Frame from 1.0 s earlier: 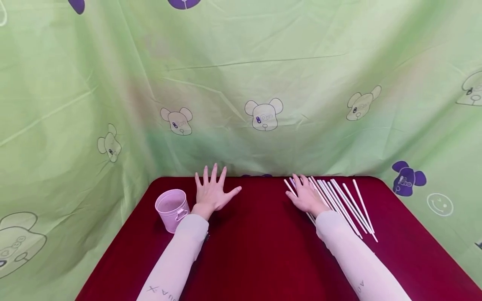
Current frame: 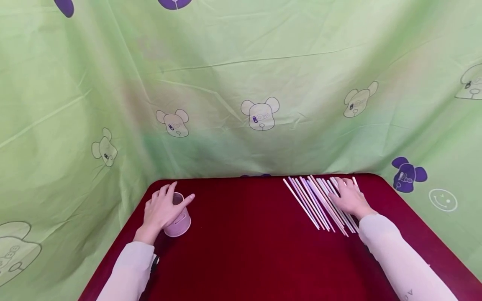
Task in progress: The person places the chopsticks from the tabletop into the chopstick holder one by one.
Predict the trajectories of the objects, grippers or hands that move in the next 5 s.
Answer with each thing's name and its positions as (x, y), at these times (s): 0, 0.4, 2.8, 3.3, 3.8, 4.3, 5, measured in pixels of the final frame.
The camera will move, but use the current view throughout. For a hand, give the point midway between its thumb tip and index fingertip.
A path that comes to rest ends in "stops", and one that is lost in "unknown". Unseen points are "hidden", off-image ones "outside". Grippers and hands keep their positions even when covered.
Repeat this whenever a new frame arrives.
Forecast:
pink bucket-shaped chopstick holder: (175, 216) (175, 215) (171, 214) (181, 207) (208, 206) (232, 206) (255, 209)
pale cream chopstick: (359, 193) (359, 193) hidden (364, 196) (345, 183) (324, 170) (294, 159)
left hand: (187, 190) (179, 196) (174, 203) (184, 196) (214, 194) (240, 195) (265, 199)
right hand: (340, 186) (358, 188) unknown

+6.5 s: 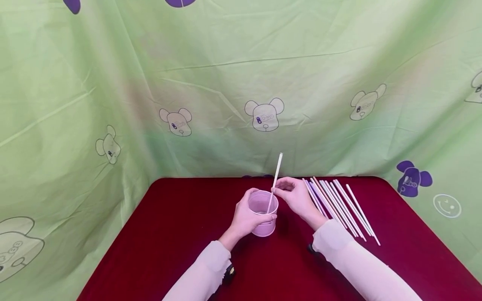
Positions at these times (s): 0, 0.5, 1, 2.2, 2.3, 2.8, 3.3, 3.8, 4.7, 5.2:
pale cream chopstick: (273, 189) (271, 192) (263, 193) stops
pale cream chopstick: (363, 214) (363, 214) (363, 214) (363, 214) (363, 214) (363, 214) (363, 214) (360, 209) (361, 210) (344, 190)
right hand: (279, 188) (276, 195) (277, 192) (339, 182) (345, 185) (360, 195) (365, 197) (365, 200) (366, 199) (350, 175)

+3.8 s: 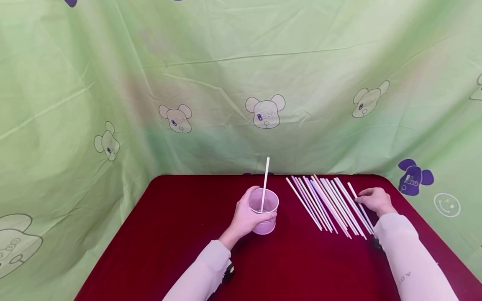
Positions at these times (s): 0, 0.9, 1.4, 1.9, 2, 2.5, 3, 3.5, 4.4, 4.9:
pale cream chopstick: (361, 208) (362, 209) (346, 189) (319, 171) (314, 169) (288, 161) (279, 170) (274, 186) (266, 190) (263, 190)
right hand: (366, 199) (367, 197) (352, 174) (326, 156) (321, 153) (296, 146) (286, 158) (280, 176) (271, 184) (290, 179)

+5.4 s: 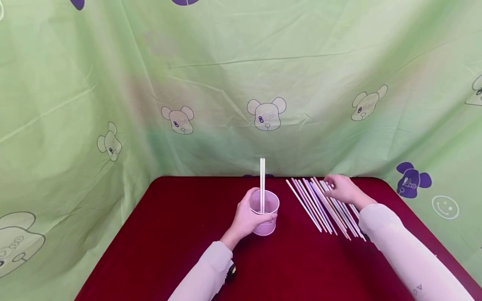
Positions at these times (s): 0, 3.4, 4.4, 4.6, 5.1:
pale blue chopstick: hidden (357, 208) (324, 169) (313, 162) (283, 160)
right hand: (330, 188) (361, 203) (329, 166) (318, 159) (289, 160)

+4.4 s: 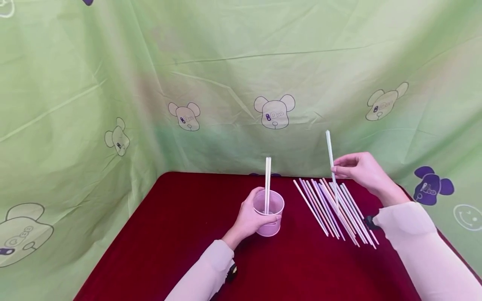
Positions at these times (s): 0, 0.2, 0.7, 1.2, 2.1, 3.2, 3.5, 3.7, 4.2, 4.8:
pale blue chopstick: (333, 171) (321, 164) (289, 161) (280, 181) (272, 191) stops
right hand: (339, 168) (326, 161) (296, 161) (285, 181) (278, 192) (339, 190) (351, 195) (358, 198) (362, 203) (364, 207)

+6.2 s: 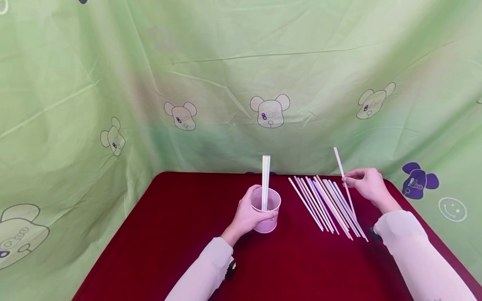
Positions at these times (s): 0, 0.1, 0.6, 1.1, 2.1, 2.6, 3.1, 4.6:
pale pink chopstick: (346, 185) (342, 180) (317, 164) (287, 158) (275, 181) (270, 189) stops
right hand: (350, 179) (348, 175) (323, 160) (293, 155) (279, 180) (276, 191) (290, 185) (350, 198)

